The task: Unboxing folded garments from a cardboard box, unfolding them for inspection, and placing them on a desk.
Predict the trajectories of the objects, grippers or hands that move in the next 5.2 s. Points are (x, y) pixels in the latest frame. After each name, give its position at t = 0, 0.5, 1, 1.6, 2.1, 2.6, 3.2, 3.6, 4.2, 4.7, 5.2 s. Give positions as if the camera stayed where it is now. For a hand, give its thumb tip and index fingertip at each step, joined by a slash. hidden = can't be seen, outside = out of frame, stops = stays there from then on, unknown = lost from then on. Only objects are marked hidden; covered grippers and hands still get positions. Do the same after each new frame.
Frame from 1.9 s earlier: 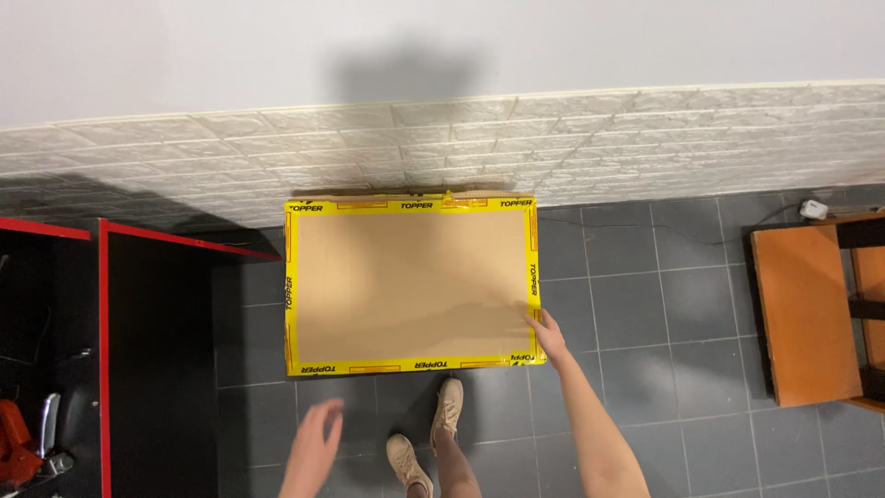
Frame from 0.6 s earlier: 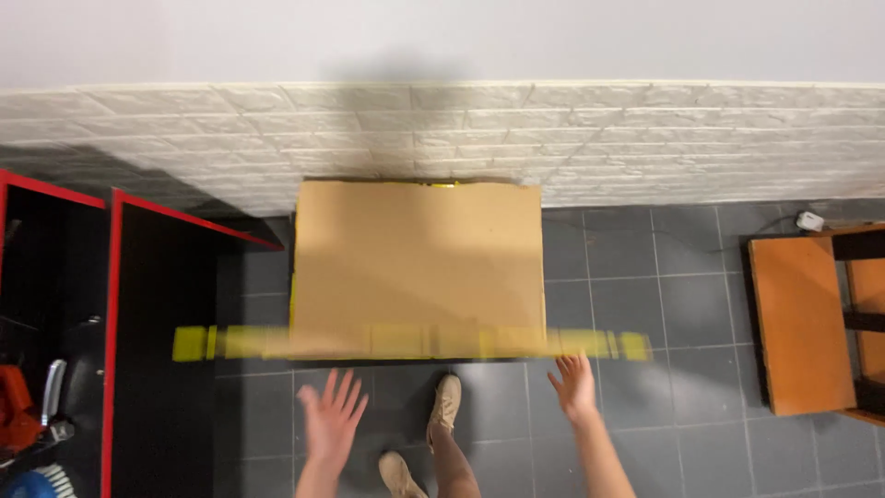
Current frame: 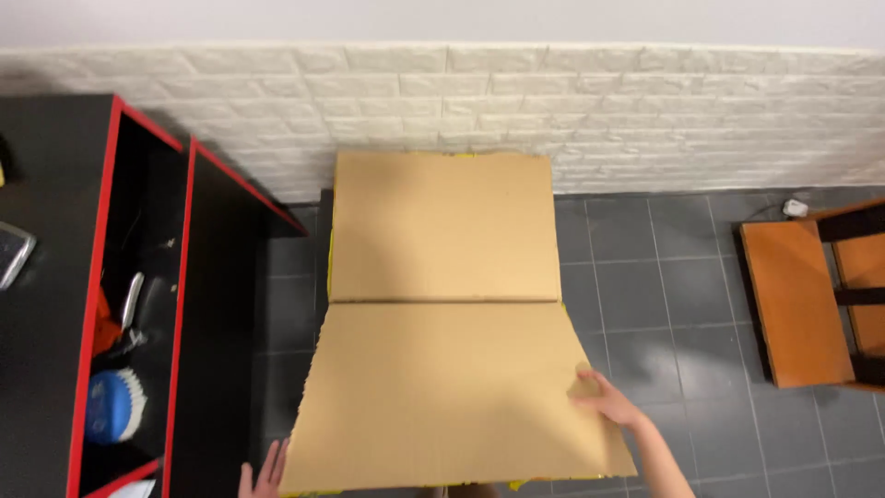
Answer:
cardboard box with flaps: (444, 270) (441, 274) (438, 249) (439, 257) (442, 234) (434, 210) (435, 225) (434, 227) (433, 234) (429, 237) (431, 241)
left hand: (250, 457)/(277, 438) outside/(363, 492) (402, 480)/(409, 476) (437, 435)/(442, 427) (439, 414)/(444, 409) (389, 330)/(390, 338) (412, 313)/(404, 326) (406, 315)/(406, 324) (411, 323)/(410, 331) (405, 330)/(407, 333) (412, 337)/(415, 340)
right hand: (576, 395)/(579, 373) (513, 379)/(523, 362) (499, 315)/(501, 329) (485, 307)/(483, 314) (518, 276)/(514, 280) (496, 122)/(528, 91) (513, 134)/(543, 100) (520, 129)/(548, 96) (520, 167)/(542, 139) (552, 119)/(566, 117) (549, 105)/(572, 98)

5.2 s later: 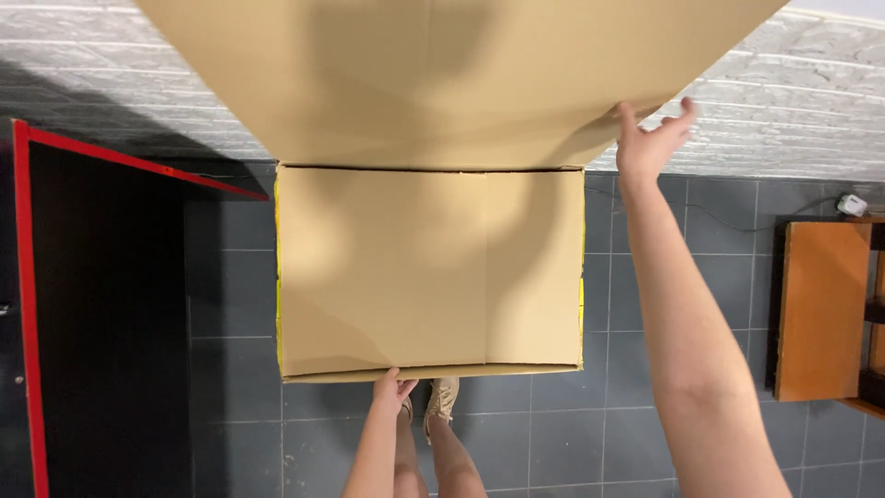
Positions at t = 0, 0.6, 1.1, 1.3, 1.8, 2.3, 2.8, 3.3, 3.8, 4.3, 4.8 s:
cardboard box with flaps: (430, 270) (434, 269) (438, 271) (441, 269) (428, 292) (438, 277) (450, 270) (420, 308) (432, 280) (431, 280) (441, 291)
left hand: (399, 368)/(402, 368) (386, 382)/(390, 391) (399, 384)/(404, 386) (398, 397)/(397, 389) (358, 417)/(347, 373) (177, 440)/(179, 429) (198, 456)/(156, 438) (329, 436)/(320, 412) (401, 417)/(395, 381) (393, 417)/(391, 386) outside/(352, 491)
right hand: (632, 106)/(672, 100) (563, 140)/(612, 94) (498, 314)/(503, 312) (484, 332)/(494, 325) (492, 399)/(456, 405) (383, 363)/(381, 347) (400, 369)/(387, 357) (729, 478)/(734, 470) (566, 377)/(591, 357) (564, 372)/(577, 350) (506, 454)/(504, 447)

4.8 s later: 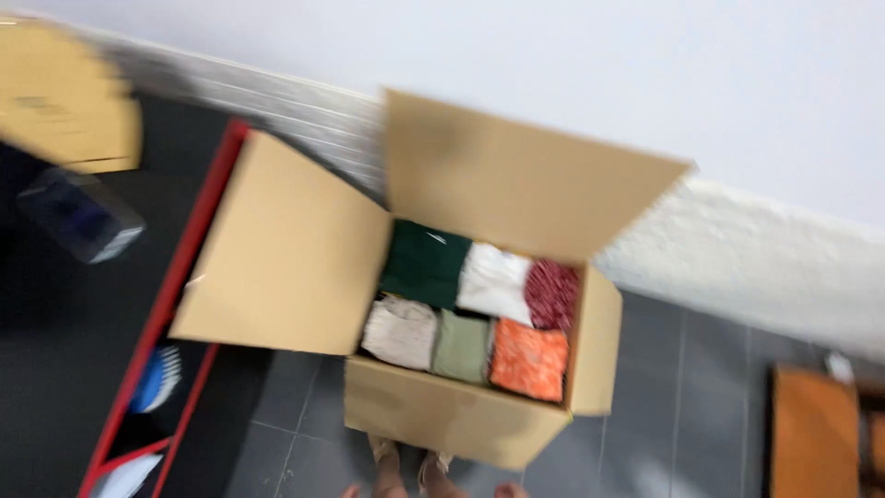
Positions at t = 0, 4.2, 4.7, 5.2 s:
right hand: (500, 464)/(499, 461) (480, 427)/(479, 428) (505, 330)/(506, 325) (491, 278)/(491, 254)

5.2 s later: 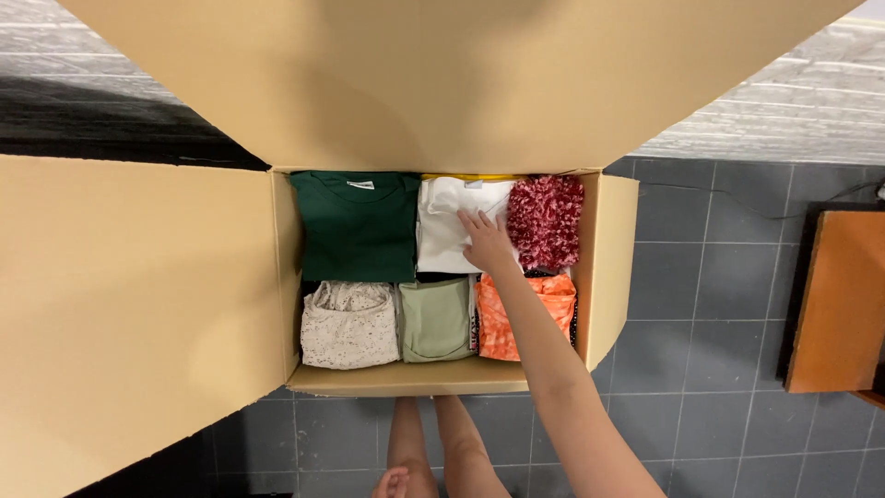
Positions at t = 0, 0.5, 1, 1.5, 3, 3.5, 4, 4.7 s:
white shirt: (459, 225) (474, 280) (464, 360) (399, 497) hidden hidden outside outside
left hand: (404, 463)/(408, 463) (422, 376)/(411, 354) (433, 406)/(434, 402) outside unknown
right hand: (464, 246)/(458, 209) (477, 364)/(450, 347) (431, 447)/(425, 436) (444, 496)/outside outside outside outside outside

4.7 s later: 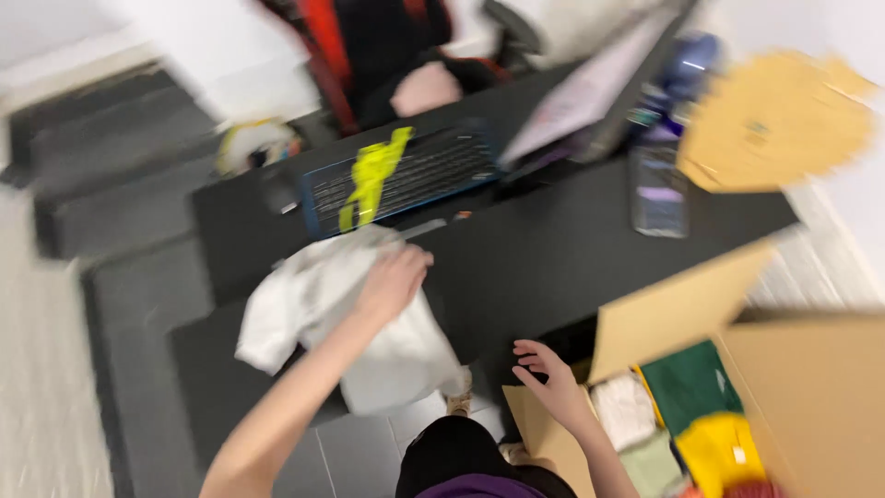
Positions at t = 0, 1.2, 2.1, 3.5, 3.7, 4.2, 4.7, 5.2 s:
dark green T-shirt: (690, 383) (690, 383) (721, 437) outside outside outside outside outside
left hand: (421, 272)/(429, 262) (587, 439)/(584, 438) (630, 395)/(608, 390) outside outside outside outside outside
right hand: (518, 369)/(516, 346) (648, 460)/(654, 458) (745, 470)/(733, 454) outside outside outside outside outside

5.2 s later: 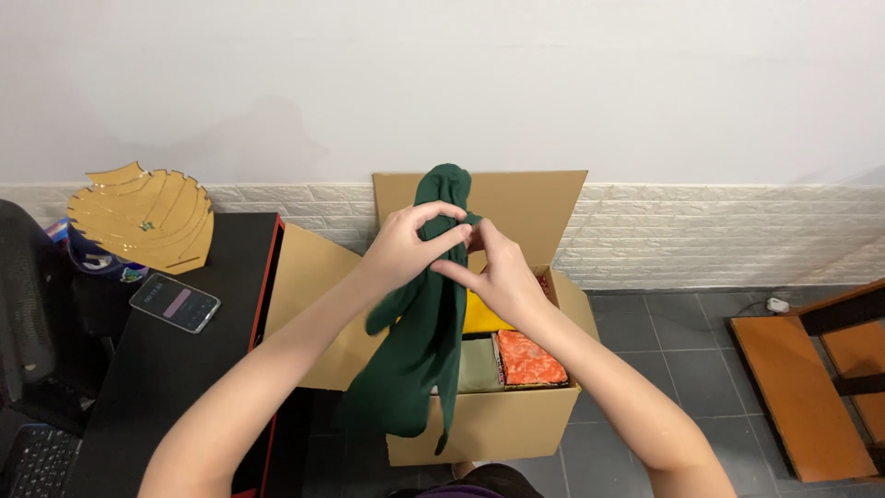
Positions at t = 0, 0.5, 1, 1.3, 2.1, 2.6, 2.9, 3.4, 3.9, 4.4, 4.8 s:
dark green T-shirt: (419, 325) (429, 239) (432, 229) (422, 259) outside outside outside outside outside hidden hidden
left hand: (464, 230)/(468, 219) (289, 199)/(269, 176) (296, 209)/(288, 199) (344, 245)/(349, 223) (143, 458)/(173, 434) outside outside outside outside (408, 450)/(419, 453) (456, 452)/(463, 452)
right hand: (435, 267)/(466, 249) (570, 181)/(564, 182) (580, 177)/(570, 178) (519, 177)/(503, 166) (236, 453)/(250, 434) outside outside outside outside (462, 394)/(457, 394) (528, 374)/(530, 377)

